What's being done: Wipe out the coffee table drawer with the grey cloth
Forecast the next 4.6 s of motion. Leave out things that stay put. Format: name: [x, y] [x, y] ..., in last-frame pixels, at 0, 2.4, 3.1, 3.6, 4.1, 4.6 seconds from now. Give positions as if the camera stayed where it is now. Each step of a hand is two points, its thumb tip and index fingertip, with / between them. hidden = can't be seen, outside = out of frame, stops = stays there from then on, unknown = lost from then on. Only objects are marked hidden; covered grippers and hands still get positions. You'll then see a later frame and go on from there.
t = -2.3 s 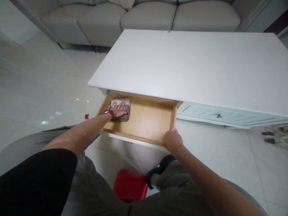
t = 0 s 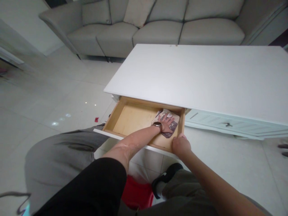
grey patterned cloth: [167, 122] [128, 109] [118, 105] [118, 103] [115, 105] [122, 109]
left hand: [173, 133]/[174, 119] [124, 109]/[123, 104] [123, 111]/[116, 103] [123, 109]/[117, 101] [114, 112]/[114, 107] [119, 109]/[126, 106]
right hand: [176, 142]/[177, 141] [157, 153]/[153, 146] stops

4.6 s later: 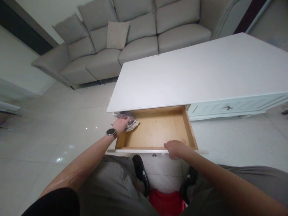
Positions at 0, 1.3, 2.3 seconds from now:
grey patterned cloth: [128, 122] [121, 131] [124, 117]
left hand: [125, 123]/[131, 118] [113, 131]/[115, 131] [123, 120]/[122, 117]

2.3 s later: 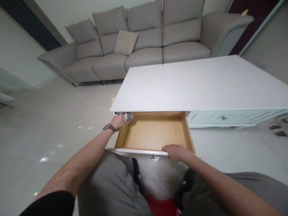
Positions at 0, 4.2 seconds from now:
grey patterned cloth: [126, 118] [143, 117]
left hand: [125, 121]/[124, 118] [149, 115]/[144, 114]

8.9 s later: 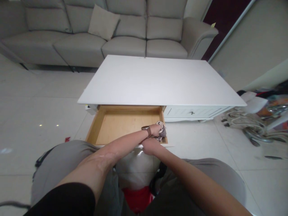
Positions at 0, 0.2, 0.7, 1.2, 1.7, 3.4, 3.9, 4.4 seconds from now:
grey patterned cloth: [161, 130] [159, 127] [157, 116] [157, 124] [160, 136] [159, 119] [164, 134] [158, 133]
left hand: [157, 137]/[159, 133] [157, 133]/[158, 130] [159, 120]/[160, 115] [156, 130]/[158, 126] [154, 140]/[156, 140] [161, 124]/[165, 116] [162, 138]/[164, 136] [153, 133]/[154, 132]

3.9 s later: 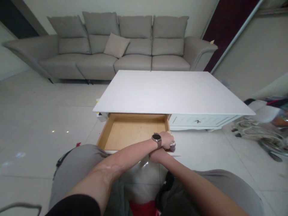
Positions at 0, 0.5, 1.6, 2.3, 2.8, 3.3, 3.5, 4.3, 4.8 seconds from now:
grey patterned cloth: [171, 143] [164, 141] [142, 130] [123, 124] [125, 124] [136, 124] [140, 124] [159, 128] [159, 130]
left hand: [168, 146]/[170, 145] [159, 141]/[161, 140] [139, 139]/[143, 128] [123, 133]/[124, 124] [127, 134]/[126, 126] [137, 134]/[136, 127] [142, 134]/[142, 127] [159, 139]/[160, 129] [158, 142]/[160, 132]

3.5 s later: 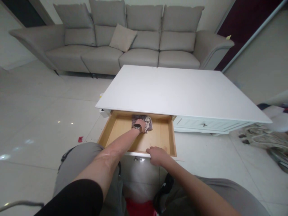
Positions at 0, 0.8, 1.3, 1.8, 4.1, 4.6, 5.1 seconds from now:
grey patterned cloth: [143, 123] [162, 128] [162, 130] [163, 134] [122, 131] [124, 123] [126, 124]
left hand: [145, 133]/[144, 126] [161, 139]/[163, 129] [161, 143]/[163, 133] [168, 147]/[163, 140] [121, 136]/[124, 131] [121, 127]/[126, 120] [122, 129]/[129, 121]

